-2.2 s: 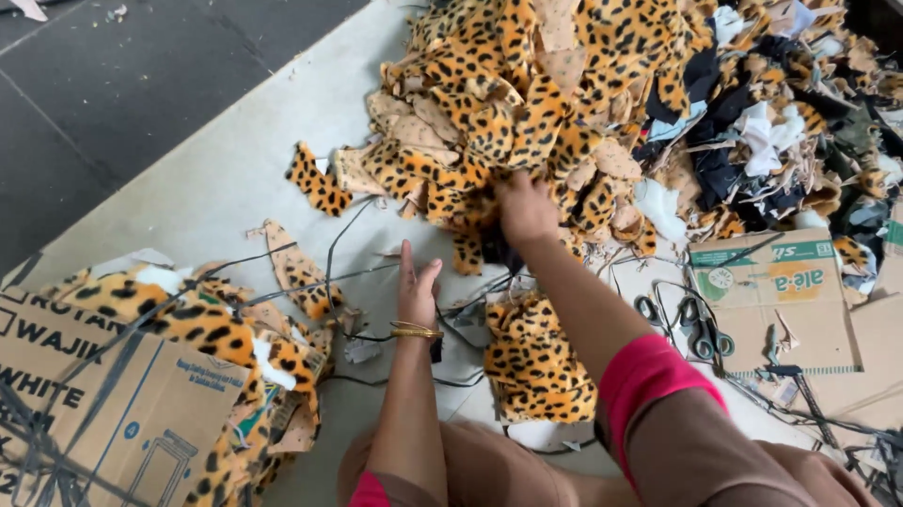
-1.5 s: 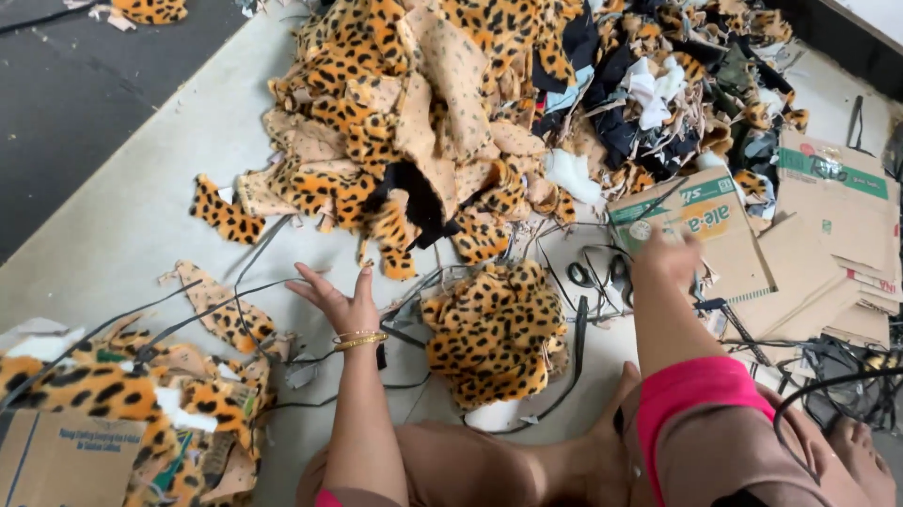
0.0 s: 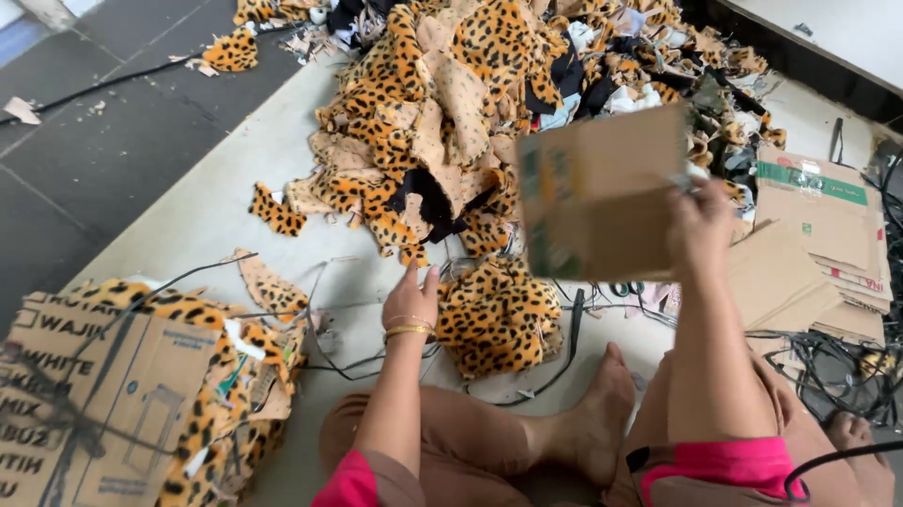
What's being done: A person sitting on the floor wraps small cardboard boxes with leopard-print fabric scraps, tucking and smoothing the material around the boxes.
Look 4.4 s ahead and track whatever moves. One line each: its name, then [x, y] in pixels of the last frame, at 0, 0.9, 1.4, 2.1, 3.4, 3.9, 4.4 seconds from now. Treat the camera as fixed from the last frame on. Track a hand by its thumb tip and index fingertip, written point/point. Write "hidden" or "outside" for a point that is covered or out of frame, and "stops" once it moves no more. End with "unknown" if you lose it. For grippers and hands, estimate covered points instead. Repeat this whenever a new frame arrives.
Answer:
cardboard sheet with green ale-ale print: [604, 194] [534, 368] [551, 415] [549, 373] [522, 300] [523, 309] [512, 294]
left hand: [436, 266]/[415, 263] [477, 323]/[427, 292] [535, 374]/[446, 324] [504, 360]/[447, 311] [478, 325]/[432, 289] [479, 333]/[434, 305] [475, 331]/[432, 305]
right hand: [675, 194]/[681, 180] [587, 311]/[602, 278] [545, 350]/[569, 304] [553, 329]/[574, 291] [514, 386]/[517, 367] [528, 364]/[526, 348] [557, 281]/[563, 268]

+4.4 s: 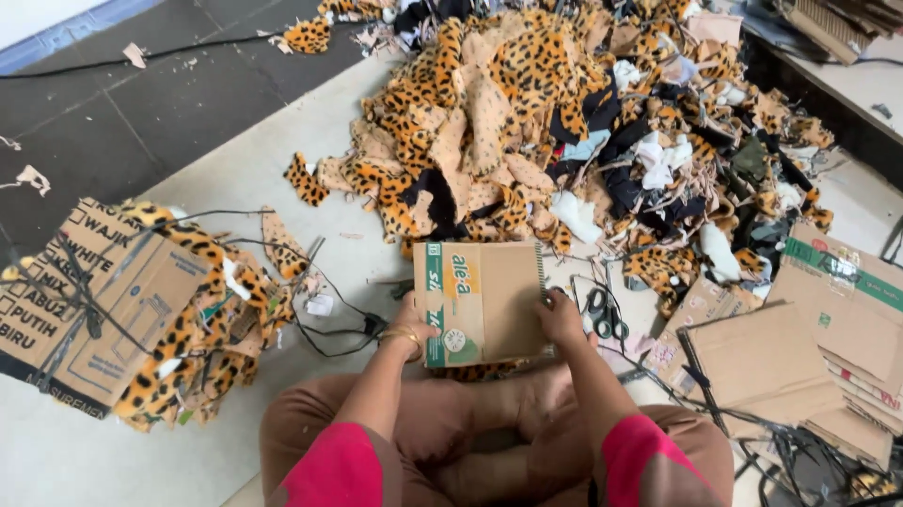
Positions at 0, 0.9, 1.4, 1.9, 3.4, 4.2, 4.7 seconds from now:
narrow leopard-print fabric strip: hidden hidden hidden hidden hidden [487, 209] [484, 237]
left hand: [445, 328]/[416, 295] [447, 304]/[405, 311] [439, 293]/[413, 289] [511, 392]/[519, 381] [514, 317]/[510, 278] [477, 235]/[466, 213] [484, 228]/[471, 229]
right hand: [535, 302]/[547, 292] [480, 325]/[480, 285] [465, 312]/[470, 273] [466, 314]/[470, 273] [551, 422]/[557, 416] [489, 195]/[524, 177] [513, 260]/[504, 244]

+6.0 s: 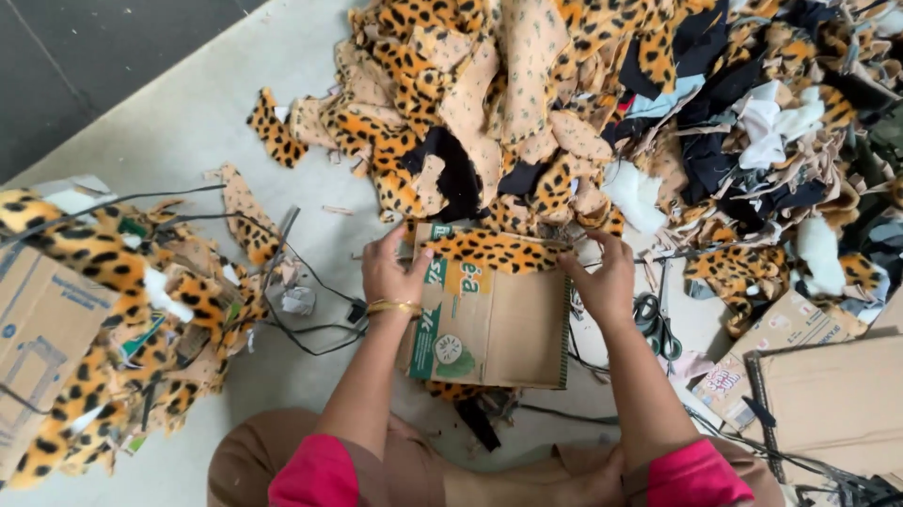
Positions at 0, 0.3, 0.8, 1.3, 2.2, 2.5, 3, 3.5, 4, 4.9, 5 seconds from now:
cardboard sheet with green ale-ale print: [490, 308] [490, 309] [486, 321] [491, 329] stops
curved leopard-print fabric scrap: [468, 120] [468, 120] [468, 120] [468, 120] [470, 106] [464, 144] [497, 299] [497, 290] [493, 292] stops
left hand: [429, 251]/[402, 229] [428, 344]/[407, 313] [424, 362]/[404, 325] [470, 366]/[470, 309] [467, 270]/[459, 241] [439, 262]/[418, 225] [478, 317]/[477, 305] [464, 296]/[457, 286] [459, 321]/[443, 296] [460, 307]/[452, 298] [458, 306]/[452, 285]
right hand: [564, 255]/[593, 235] [561, 324]/[586, 298] [557, 356]/[573, 326] [512, 357]/[510, 307] [476, 200]/[481, 168] [492, 198]/[479, 173] [533, 298]/[544, 288] [533, 306]/[541, 292] [545, 306]/[556, 286] [536, 314]/[535, 304] [543, 314]/[533, 305]

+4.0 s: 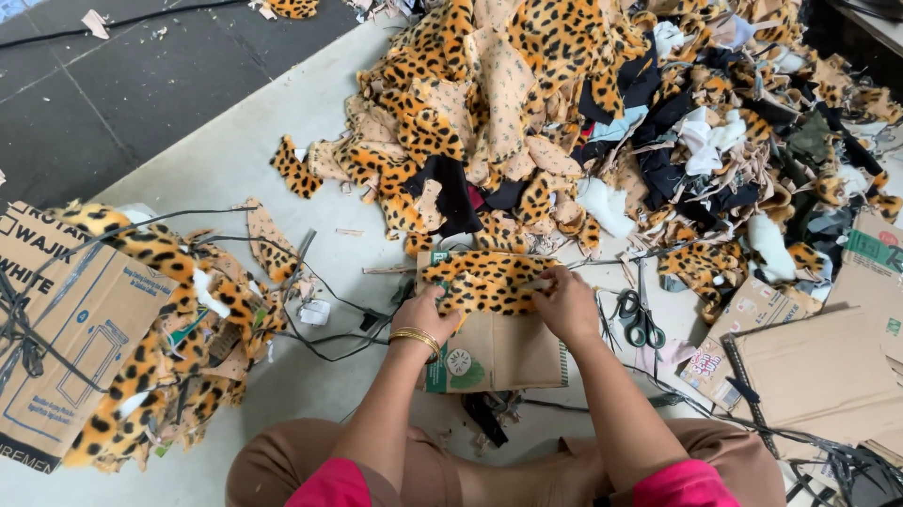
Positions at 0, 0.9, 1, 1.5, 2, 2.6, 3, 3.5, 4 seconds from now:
curved leopard-print fabric scrap: [490, 289] [488, 294] [488, 294] [484, 306] [488, 295] [475, 320] [485, 323] stops
left hand: [461, 313]/[445, 296] [461, 309]/[453, 302] [459, 306]/[453, 288] [479, 329]/[496, 268] [458, 305]/[458, 292] [457, 331]/[444, 322] [431, 287]/[428, 269] [439, 281]/[434, 277] [443, 265]/[447, 255]
right hand: [536, 299]/[545, 281] [529, 307]/[528, 300] [535, 303]/[525, 299] [517, 305]/[501, 311] [536, 298]/[534, 299] [517, 316]/[517, 308] [526, 291]/[529, 267] [527, 288]/[531, 276] [531, 287]/[525, 270]

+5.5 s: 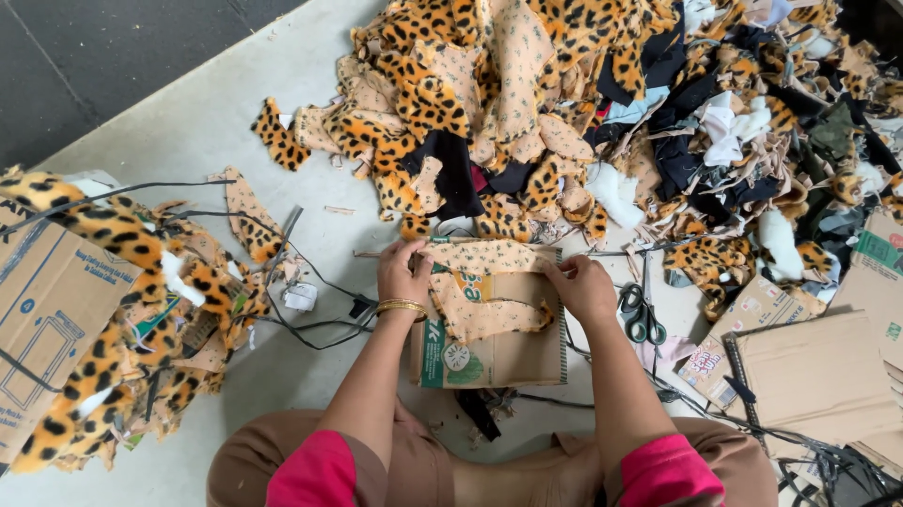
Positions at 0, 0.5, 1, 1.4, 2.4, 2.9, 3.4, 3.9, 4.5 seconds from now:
curved leopard-print fabric scrap: [484, 315] [484, 315] [481, 310] [488, 289] [500, 290] stops
broad leopard-print fabric scrap: [521, 73] [521, 73] [521, 73] [521, 73] [511, 78] [477, 250] [495, 312] [499, 349] [510, 346]
left hand: [431, 257]/[421, 241] [438, 263]/[429, 241] [452, 296]/[441, 277] [455, 278]/[441, 259] [504, 289]/[491, 247] [400, 241]/[479, 238] [460, 336]/[448, 310] [479, 373]/[459, 306] [479, 333]/[471, 323]
right hand: [541, 266]/[559, 273] [542, 270]/[550, 266] [517, 314]/[523, 297] [536, 280]/[540, 260] [508, 163]/[526, 119] [512, 231]/[523, 226] [544, 318]/[539, 291] [532, 337]/[518, 322] [547, 362]/[533, 340]

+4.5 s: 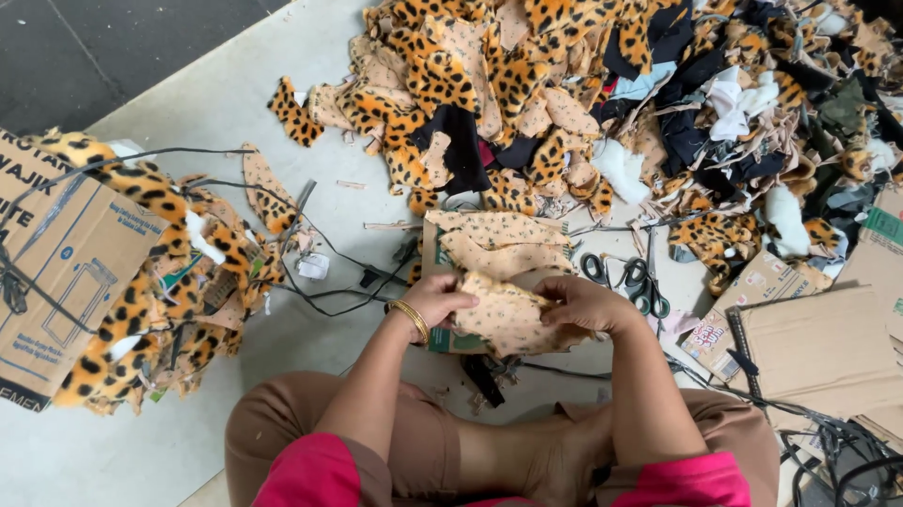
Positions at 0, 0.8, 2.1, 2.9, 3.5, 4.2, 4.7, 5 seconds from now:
broad leopard-print fabric scrap: [508, 315] [501, 310] [485, 324] stops
oval leopard-print fabric scrap: [514, 77] [514, 77] [514, 77] [510, 88] [480, 276] [508, 262] [457, 272] [439, 257]
left hand: [478, 302]/[470, 293] [450, 290]/[437, 285] [438, 259]/[430, 251] [451, 233]/[433, 194] [469, 265]/[455, 223] [467, 300]/[466, 235] [441, 254]/[435, 236] [379, 241]/[439, 216]
right hand: [542, 328]/[530, 308] [557, 286]/[564, 276] [542, 234]/[553, 231] [539, 107]/[533, 60] [510, 251]/[487, 243] [528, 253]/[525, 237] [502, 313]/[485, 314] [497, 301]/[497, 253]

